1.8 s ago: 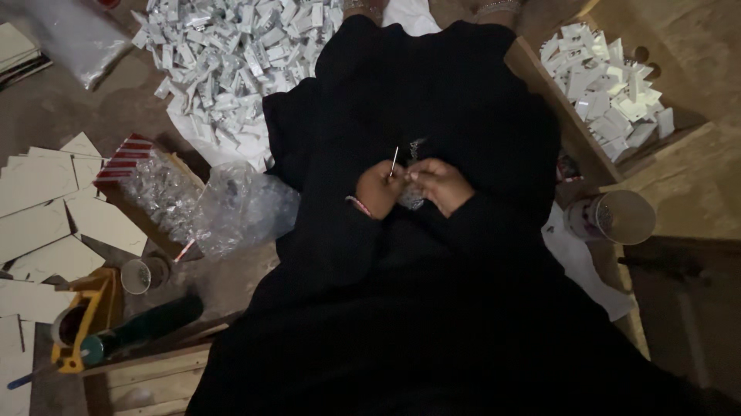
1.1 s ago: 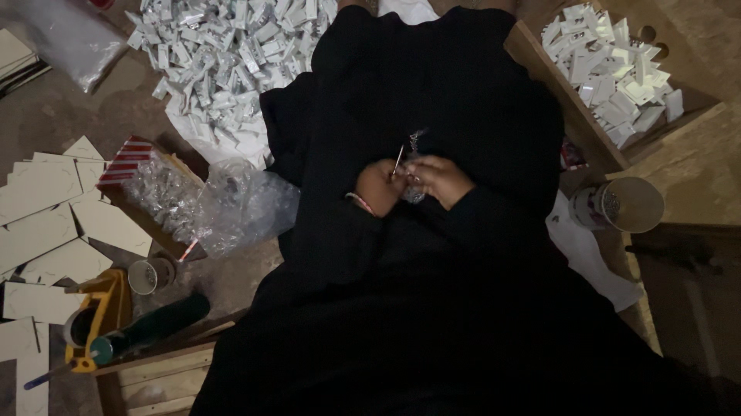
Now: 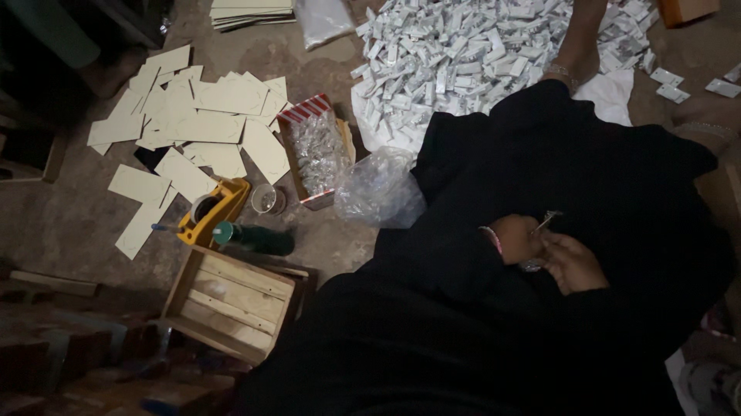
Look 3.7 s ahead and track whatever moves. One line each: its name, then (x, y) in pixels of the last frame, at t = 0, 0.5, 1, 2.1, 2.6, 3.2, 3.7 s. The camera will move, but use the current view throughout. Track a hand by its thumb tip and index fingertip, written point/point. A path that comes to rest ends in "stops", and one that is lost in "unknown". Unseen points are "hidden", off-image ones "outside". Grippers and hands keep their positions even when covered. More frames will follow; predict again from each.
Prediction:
thin metal tool: (542, 224) (525, 219) stops
left hand: (544, 251)/(535, 245) (519, 242)/(517, 239) (527, 237)/(528, 236) (527, 241)/(533, 239) (522, 237)/(527, 237) (540, 240)/(536, 237) (529, 233)/(529, 237)
right hand: (547, 242)/(542, 239) (557, 238)/(553, 232) (545, 239)/(538, 236) (582, 232)/(596, 224) (526, 265)/(533, 251) (554, 249)/(556, 248) (546, 245)/(544, 240)

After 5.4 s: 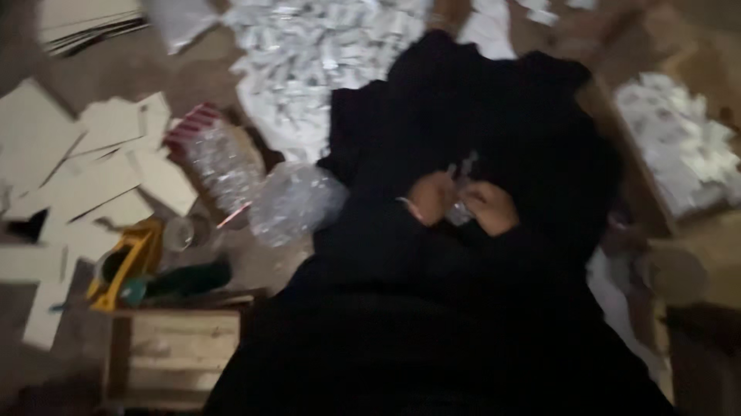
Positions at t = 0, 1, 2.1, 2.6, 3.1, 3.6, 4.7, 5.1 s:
thin metal tool: (450, 173) (466, 174) hidden (462, 166) (473, 165) (474, 165) (467, 167) (461, 175)
small clear plastic bag: (459, 205) (479, 194) (475, 191) (466, 200) (473, 197) (472, 194) (467, 201) (466, 200)
left hand: (449, 185)/(447, 188) (480, 211)/(480, 209) (477, 207)/(473, 206) (471, 177)/(468, 182) (477, 187)/(473, 188) (469, 175)/(471, 183) (470, 190)/(468, 188) (461, 191)/(463, 190)
right hand: (470, 196)/(466, 193) (487, 183)/(488, 183) (478, 188)/(480, 191) (477, 194)/(480, 195) (479, 196)/(482, 193) (474, 186)/(474, 190) (475, 187)/(473, 189) (475, 194)/(473, 196)

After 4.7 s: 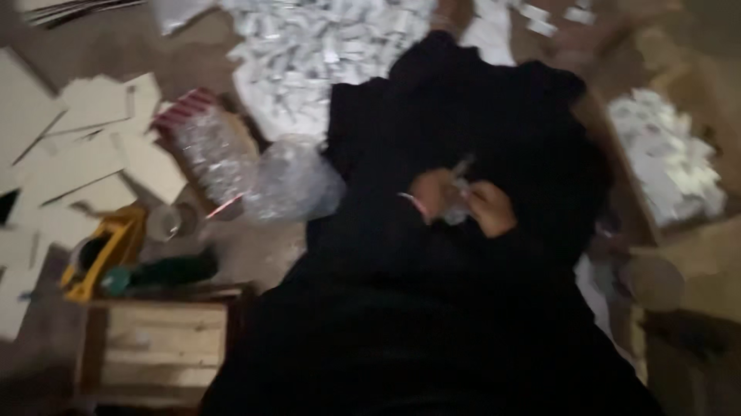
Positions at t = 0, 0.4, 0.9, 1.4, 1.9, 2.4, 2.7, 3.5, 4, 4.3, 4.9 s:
thin metal tool: (459, 169) (452, 176) (458, 178) (450, 173) (453, 177) (453, 180) (453, 179) (457, 179) (439, 164) (447, 167) (457, 172)
small clear plastic bag: (457, 202) (457, 201) (460, 203) (458, 203) (461, 202) (461, 204) (460, 204) (459, 208) (454, 201) (457, 218) (457, 206)
left hand: (460, 191)/(459, 190) (453, 192)/(454, 191) (455, 196)/(452, 197) (448, 192)/(444, 188) (456, 193)/(458, 189) (458, 196)/(455, 197) (454, 196)/(453, 196) (462, 197)/(460, 196) (445, 189)/(446, 185) (455, 203)/(457, 202) (466, 192)/(461, 192)
right hand: (466, 189)/(463, 191) (465, 195)/(464, 198) (464, 196)/(460, 199) (464, 202)/(463, 205) (472, 194)/(470, 190) (472, 192)/(469, 191) (475, 191)/(472, 189) (466, 198)/(466, 198) (475, 193)/(479, 175) (444, 193)/(444, 180) (466, 198)/(474, 188)

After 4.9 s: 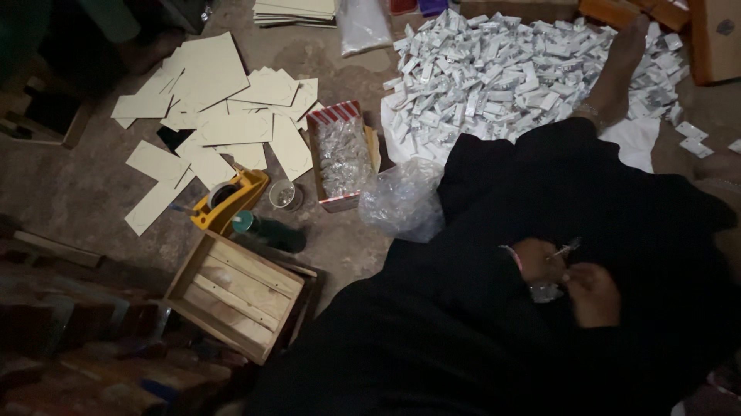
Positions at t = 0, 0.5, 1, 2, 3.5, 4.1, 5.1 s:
thin metal tool: (559, 252) (563, 247) (564, 250) (582, 271) (569, 263) hidden (559, 260)
small clear plastic bag: (550, 284) (556, 280) (555, 281) (575, 278) (555, 281) stops
right hand: (565, 278)/(577, 272) (571, 275)/(571, 275) (569, 273)/(569, 274) (596, 266)/(596, 266) (570, 275)/(564, 274) (572, 277)/(561, 275) (565, 281)/(559, 280)

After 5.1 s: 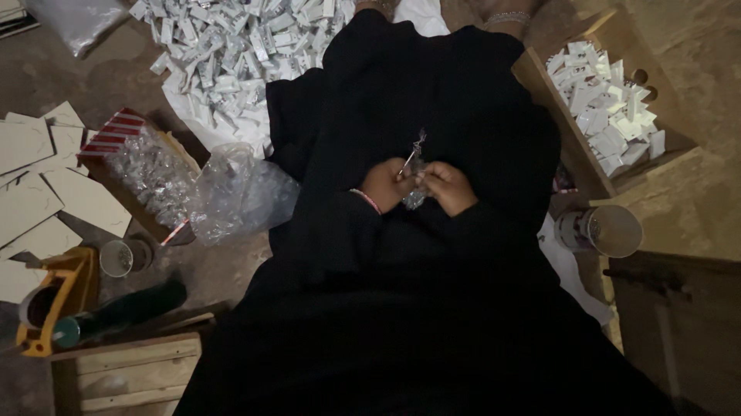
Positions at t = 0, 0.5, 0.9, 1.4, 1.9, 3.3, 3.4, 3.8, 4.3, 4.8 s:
thin metal tool: (409, 159) (436, 184) (420, 171) (398, 155) (399, 158) (409, 156) (408, 153) (410, 155) (407, 160) (403, 165)
left hand: (415, 179)/(410, 180) (423, 199)/(424, 195) (429, 216)/(430, 213) (404, 174)/(408, 172) (404, 177)/(411, 173) (416, 166)/(415, 172) (418, 166)/(416, 172) (417, 170)/(419, 170) (418, 172)/(417, 174) (411, 182)/(412, 182)
right hand: (421, 176)/(417, 178) (429, 181)/(421, 176) (438, 158)/(432, 159) (432, 166)/(426, 162) (433, 168)/(429, 157) (421, 171)/(427, 174) (424, 170)/(428, 171) (413, 179)/(423, 177) (418, 170)/(419, 169) (427, 173)/(426, 157)

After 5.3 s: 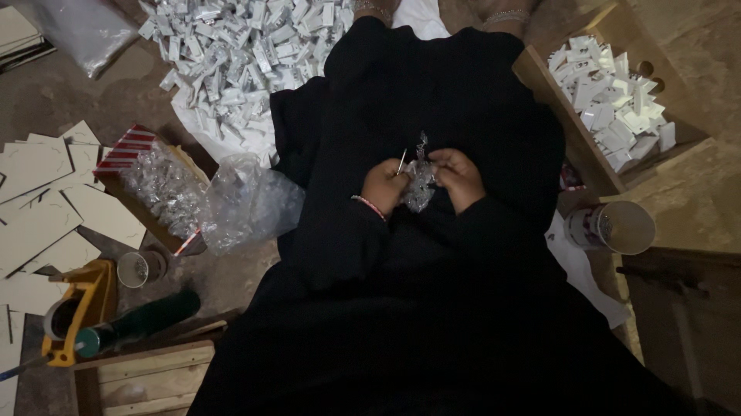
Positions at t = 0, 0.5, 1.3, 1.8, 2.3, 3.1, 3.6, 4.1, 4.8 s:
thin metal tool: (402, 161) (403, 164) (412, 164) hidden hidden hidden (410, 152) (413, 164) (418, 183)
left hand: (406, 176)/(411, 176) (411, 180)/(415, 174) (411, 177)/(414, 173) (424, 184)/(428, 179) (430, 184)/(429, 174) (429, 184)/(426, 179) (417, 172)/(418, 169) (421, 177)/(424, 175) (424, 198)/(428, 199)
right hand: (435, 171)/(429, 156) (423, 179)/(421, 175) (433, 166)/(427, 166) (436, 156)/(434, 157) (430, 168)/(432, 166) (425, 172)/(427, 175) (428, 178)/(428, 176) (423, 181)/(420, 175) (420, 186)/(421, 184)

